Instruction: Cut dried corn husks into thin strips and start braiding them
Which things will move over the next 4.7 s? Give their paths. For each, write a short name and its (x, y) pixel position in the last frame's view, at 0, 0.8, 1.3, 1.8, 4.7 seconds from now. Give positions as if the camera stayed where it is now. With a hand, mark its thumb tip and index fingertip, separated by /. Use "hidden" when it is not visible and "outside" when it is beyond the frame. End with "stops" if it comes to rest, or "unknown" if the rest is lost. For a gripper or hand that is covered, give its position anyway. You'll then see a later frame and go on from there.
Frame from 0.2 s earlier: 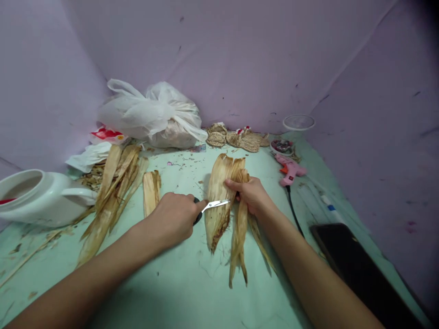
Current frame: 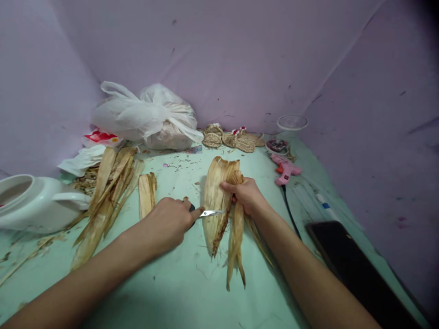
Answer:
black-handled scissors: (200, 214) (193, 249) (178, 243) (180, 244) outside
left hand: (182, 220)/(202, 211) (170, 252)/(196, 247) (157, 250)/(188, 241) (158, 250)/(187, 241) unknown

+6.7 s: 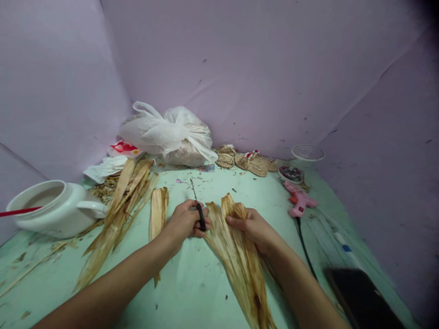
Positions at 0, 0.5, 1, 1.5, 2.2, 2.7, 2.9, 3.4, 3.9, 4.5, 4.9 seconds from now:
black-handled scissors: (199, 208) (197, 197) (192, 202) (186, 219) (188, 222) (184, 220) (183, 222) (185, 227) (185, 224) (189, 221) (193, 222)
bunch of dried corn husks: (240, 256) (239, 262) (247, 252) (254, 243) (252, 248) (260, 245) (263, 245) (260, 246) (258, 247) (258, 249) (257, 252)
left hand: (212, 210)/(205, 210) (209, 204)/(202, 197) (205, 207)/(198, 206) (191, 231)/(195, 227) (187, 236)/(198, 228) (183, 232)/(192, 229) (182, 234)/(192, 231) (180, 242)/(193, 234) (185, 239)/(196, 228) (181, 236)/(197, 226) (177, 237)/(199, 226)
right hand: (226, 221)/(229, 223) (228, 220)/(228, 219) (226, 225)/(228, 218) (242, 205)/(239, 203) (240, 218)/(237, 217) (250, 213)/(248, 216) (252, 216)/(251, 217) (245, 219)/(244, 220) (240, 216)/(238, 218) (239, 218)/(237, 220) (237, 222)/(235, 223)

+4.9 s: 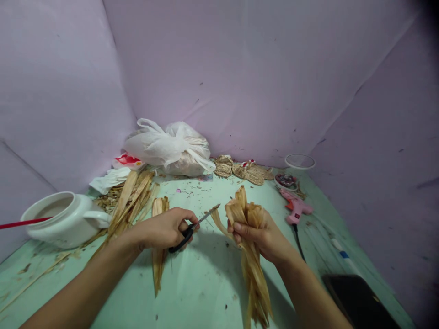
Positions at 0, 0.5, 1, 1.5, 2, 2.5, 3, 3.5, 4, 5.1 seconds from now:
black-handled scissors: (192, 228) (190, 212) (201, 227) (201, 226) (198, 218) (200, 222) (201, 228) (203, 231) (185, 200) (226, 270)
bunch of dried corn husks: (252, 254) (252, 256) (254, 258) (251, 261) (252, 260) (241, 258) (239, 265) (243, 271) (248, 265) (300, 257)
left hand: (178, 243)/(198, 233) (198, 222)/(196, 213) (198, 238)/(197, 240) (196, 238)/(199, 241) (194, 231)/(202, 222) (195, 235)/(198, 238) (196, 242)/(198, 245) (194, 247)/(200, 247) (186, 216)/(192, 203) (219, 284)/(219, 299)
right hand: (232, 226)/(232, 228) (229, 210)/(229, 217) (229, 213)/(235, 216) (224, 219)/(232, 222) (226, 219)/(235, 222) (227, 216)/(232, 221) (219, 227)/(223, 228) (219, 235)/(227, 237) (222, 238)/(232, 242) (256, 210)/(271, 215)

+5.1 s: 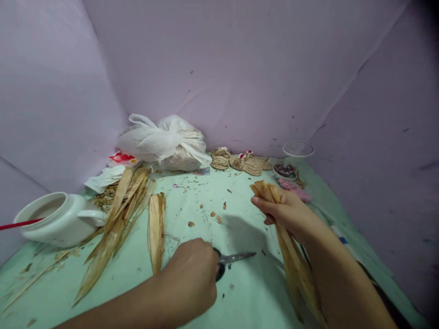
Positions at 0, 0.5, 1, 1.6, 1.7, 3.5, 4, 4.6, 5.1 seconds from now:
black-handled scissors: (224, 260) (212, 271) (212, 271) (212, 271) (212, 271) (212, 271) (212, 271) (222, 274) (216, 262)
bunch of dried corn husks: (289, 247) (267, 259) (256, 268) (241, 245) stops
narrow pale corn husk: (156, 232) (156, 232) (156, 232) (156, 232) (156, 232) (153, 240) (172, 248) (260, 214) (250, 225)
left hand: (214, 275)/(214, 290) (203, 218)/(206, 223) (188, 197)/(190, 201) (176, 197)/(178, 201) (176, 198)/(178, 202) (163, 209)/(155, 212) (189, 205)/(185, 216) (197, 291)/(209, 265) (189, 302)/(207, 267)
right hand: (250, 201)/(266, 205) (232, 214)/(238, 216) (224, 219)/(220, 218) (207, 227)/(208, 231) (211, 231)/(209, 232) (240, 214)/(244, 220) (185, 209)/(180, 211) (250, 183)/(247, 181) (233, 192)/(231, 193)

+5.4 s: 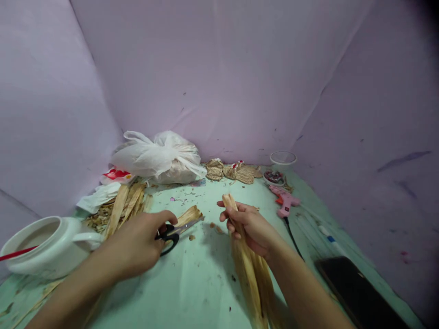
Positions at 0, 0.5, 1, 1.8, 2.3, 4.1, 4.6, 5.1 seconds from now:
black-handled scissors: (175, 232) (190, 226) (200, 232) (197, 232) (197, 236) (182, 214) (171, 207) (177, 220)
bunch of dried corn husks: (252, 279) (252, 279) (252, 279) (252, 279) (252, 279) (252, 279) (257, 270) (248, 259)
narrow pale corn husk: (240, 242) (238, 237) (232, 248) (231, 257) (233, 258) (288, 237) hidden hidden
left hand: (165, 240)/(173, 233) (198, 243)/(192, 234) (192, 247)/(196, 251) (186, 249)/(192, 249) (189, 252)/(186, 252) (186, 227)/(190, 219) (170, 221)/(172, 221) (171, 229)/(174, 226)
right hand: (223, 205)/(220, 206) (227, 198)/(220, 210) (211, 214)/(218, 232) (212, 215)/(211, 230) (214, 219)/(215, 235) (246, 211)/(262, 218) (250, 228)/(247, 213) (235, 217)/(241, 210)

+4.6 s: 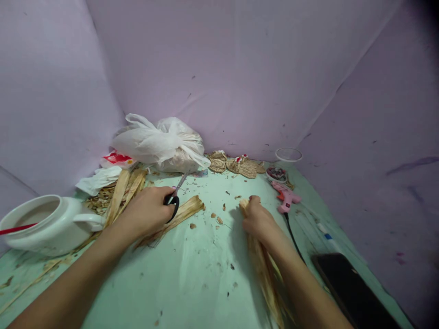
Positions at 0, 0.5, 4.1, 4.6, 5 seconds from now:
black-handled scissors: (174, 195) (178, 207) hidden (198, 201) (192, 197)
bunch of dried corn husks: (262, 260) (263, 249) (347, 236) (256, 261) (235, 251)
tapered tan corn husk: (181, 214) (181, 214) (261, 195) (215, 262) (210, 256)
right hand: (251, 220)/(248, 206) (240, 208)/(245, 202) (293, 177)/(299, 176) (216, 212)/(219, 208) (213, 211)/(220, 208)

